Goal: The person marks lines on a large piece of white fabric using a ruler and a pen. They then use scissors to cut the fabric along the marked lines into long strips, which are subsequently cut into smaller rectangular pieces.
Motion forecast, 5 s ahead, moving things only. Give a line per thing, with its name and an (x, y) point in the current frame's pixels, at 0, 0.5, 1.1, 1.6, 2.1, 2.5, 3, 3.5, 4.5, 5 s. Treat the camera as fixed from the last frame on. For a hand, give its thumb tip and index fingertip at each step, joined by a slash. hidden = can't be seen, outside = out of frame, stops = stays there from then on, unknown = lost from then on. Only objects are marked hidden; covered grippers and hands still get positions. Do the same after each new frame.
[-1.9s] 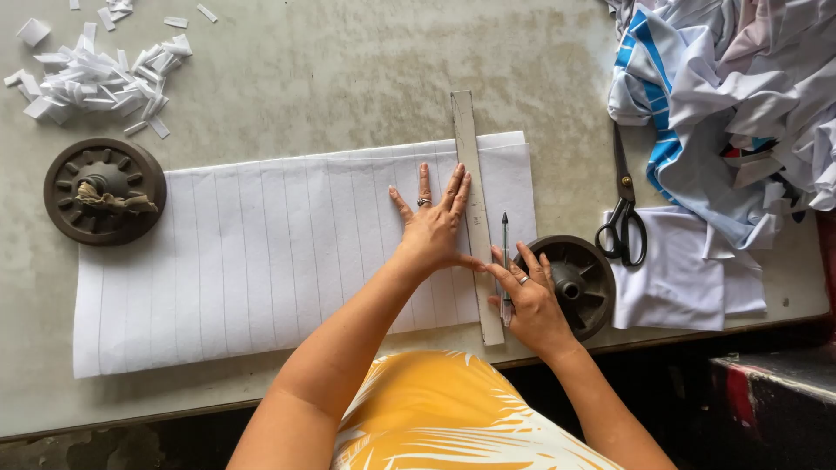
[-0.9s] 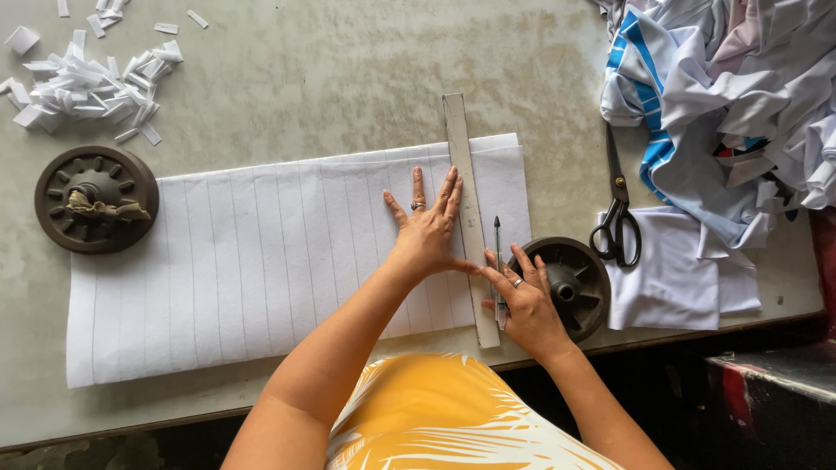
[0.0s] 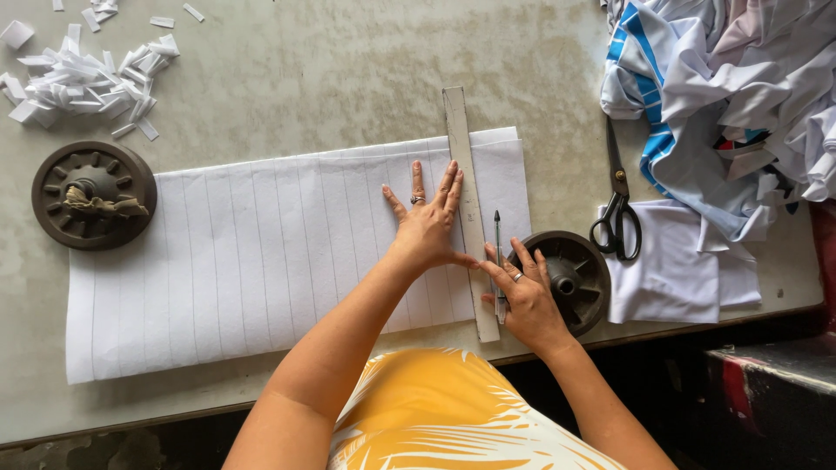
long pale ruler: (472, 215) (473, 217) (473, 217) (473, 217) (473, 217) (473, 217) (488, 218) stops
clear ballpoint pen: (499, 265) (521, 220) (499, 199) (575, 279) (555, 229) (573, 155) (524, 267) stops
dark round finned metal weight: (556, 285) (556, 285) (556, 285) (556, 285) (555, 266) (567, 194) stops
left hand: (482, 274)/(457, 173) (482, 273)/(459, 176) (475, 273)/(463, 174) (483, 273)/(466, 173) (485, 272)/(468, 173) (488, 270)/(468, 173) (499, 268)/(482, 172) stops
right hand: (479, 301)/(480, 263) (505, 224)/(506, 196) (485, 207)/(485, 183) (557, 305)/(554, 273) (536, 239)/(534, 230) (551, 161)/(555, 157) (502, 296)/(506, 269) (497, 298)/(501, 268) (501, 299)/(502, 270) (504, 296)/(502, 270)

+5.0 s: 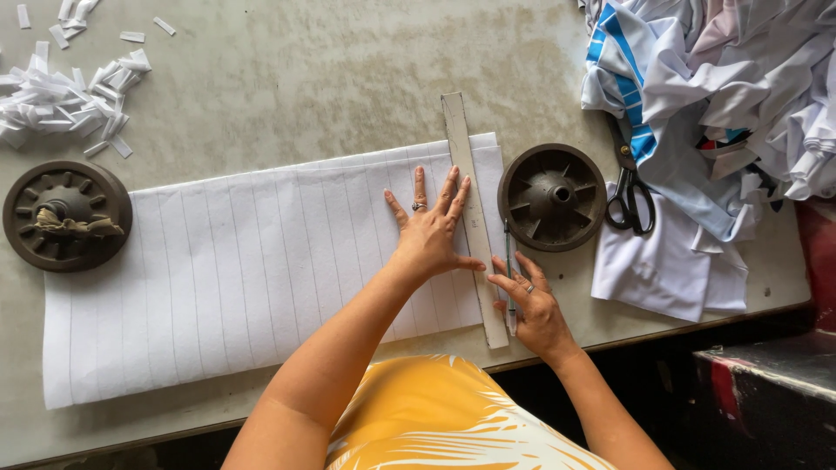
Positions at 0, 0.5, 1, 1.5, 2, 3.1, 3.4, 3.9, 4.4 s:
clear ballpoint pen: (509, 277) (508, 279) (508, 281) (508, 280) (508, 279) (526, 237) (505, 164) (555, 347) (564, 204)
right hand: (489, 304)/(486, 277) (489, 306)/(486, 278) (487, 305)/(485, 280) (488, 305)/(484, 279) (489, 305)/(485, 280) (513, 244)/(508, 220) (493, 166)/(492, 150) (533, 341)/(523, 316) (528, 229)/(539, 203)

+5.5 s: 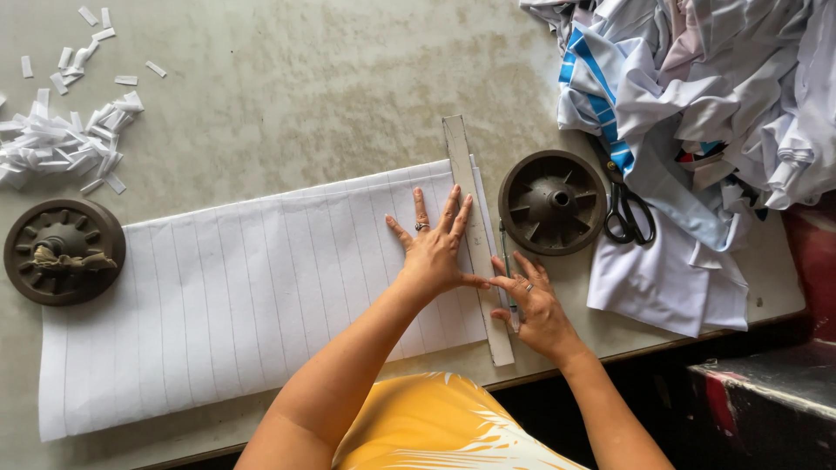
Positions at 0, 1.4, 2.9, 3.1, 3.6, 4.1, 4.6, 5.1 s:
clear ballpoint pen: (508, 275) (510, 277) (509, 278) (509, 278) (508, 280) (508, 187) (519, 252) (582, 280)
right hand: (487, 317)/(488, 281) (490, 317)/(490, 283) (488, 317)/(488, 283) (488, 316)/(487, 284) (490, 315)/(487, 284) (504, 188)/(495, 167) (508, 256)/(499, 234) (558, 287)/(549, 276)

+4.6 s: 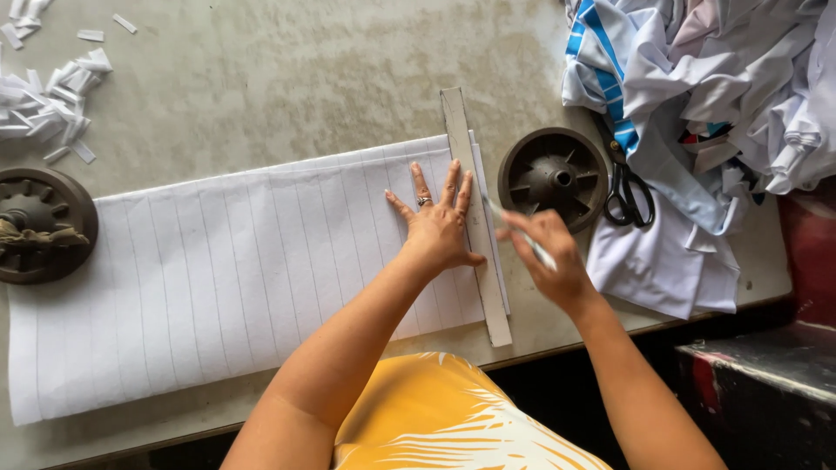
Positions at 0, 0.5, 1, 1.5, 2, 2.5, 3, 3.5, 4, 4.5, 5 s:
long pale ruler: (475, 217) (475, 217) (461, 216) (356, 233) (356, 231) (407, 211) (487, 181) (655, 166) (666, 184) stops
clear ballpoint pen: (520, 232) (587, 267) (504, 271) (502, 269) (685, 225) (458, 260) (572, 254) (705, 210) (689, 206) (671, 202) (671, 202)
dark round finned metal weight: (553, 181) (553, 181) (553, 181) (553, 181) (553, 181) (553, 181) (553, 181) (553, 181) (553, 181) (554, 180) (350, 199)
left hand: (483, 267)/(465, 175) (488, 266)/(467, 176) (456, 258)/(471, 189) (391, 295)/(377, 237) (395, 294)/(385, 239) (437, 272)/(421, 219) (425, 270)/(421, 227) (427, 270)/(421, 224) (429, 271)/(421, 224) (430, 273)/(420, 242) (426, 289)/(440, 272)
right hand: (508, 237)/(500, 214) (558, 269)/(549, 258) (471, 293)/(477, 269) (478, 293)/(477, 272) (648, 254)/(644, 230) (424, 298)/(433, 268) (538, 285)/(526, 261) (667, 251)/(661, 211) (644, 191)/(634, 172) (546, 177)/(563, 175) (342, 204)/(363, 203)

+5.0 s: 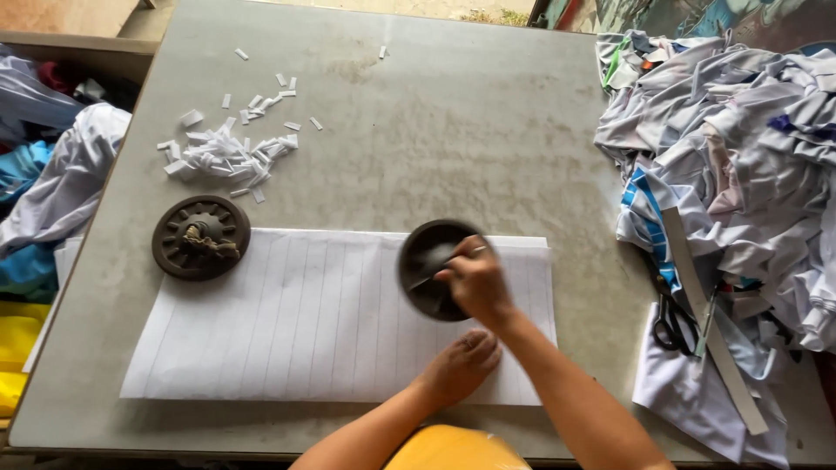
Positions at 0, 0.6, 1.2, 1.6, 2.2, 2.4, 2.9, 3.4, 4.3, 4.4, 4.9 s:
dark round finned metal weight: (445, 269) (445, 305) stops
black tailor's scissors: (666, 302) (666, 302) (660, 303) (612, 449) outside outside outside outside outside (561, 464) (561, 452)
left hand: (485, 364)/(500, 350) (495, 385)/(501, 381) (522, 385)/(545, 373) (532, 389)/(538, 311) (530, 392)/(543, 307) (529, 392)/(543, 308) (527, 392)/(549, 315) (527, 392)/(537, 304) (529, 398)/(535, 304) stops
right hand: (439, 272)/(456, 274) (478, 309)/(478, 291) (656, 332)/(668, 321) outside outside outside outside outside outside outside outside

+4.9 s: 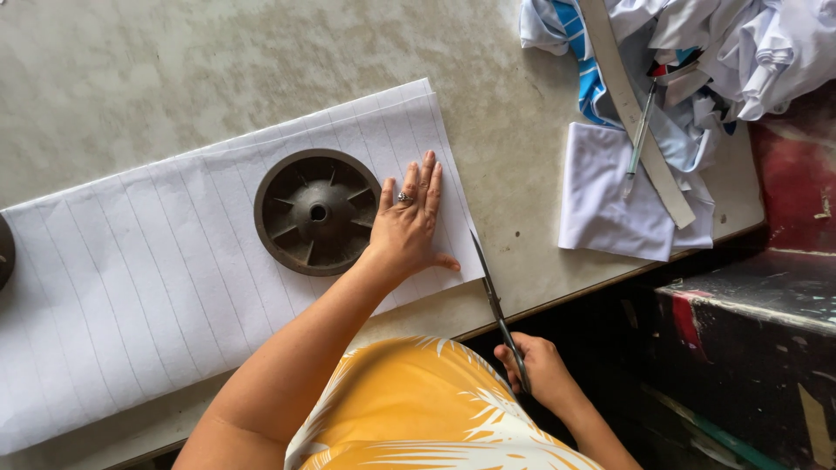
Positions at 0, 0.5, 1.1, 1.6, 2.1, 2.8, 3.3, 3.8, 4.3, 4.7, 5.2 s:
black tailor's scissors: (499, 313) (497, 307) (496, 299) (493, 285) (491, 276) (487, 261) (482, 249) (479, 243) (475, 227) (471, 217) (469, 206)
left hand: (460, 271)/(437, 168) (443, 222)/(439, 164) (441, 220)/(420, 120) (441, 222)/(419, 118) (441, 223)/(418, 119) stops
right hand: (496, 345)/(501, 361) (492, 341)/(510, 361) (488, 332)/(511, 352) (486, 320)/(506, 340) (481, 306)/(503, 327) (475, 292)/(493, 313) (471, 277)/(488, 305) (469, 272)/(487, 301) (464, 256)/(483, 285) (461, 246)/(482, 274) (460, 231)/(482, 260)

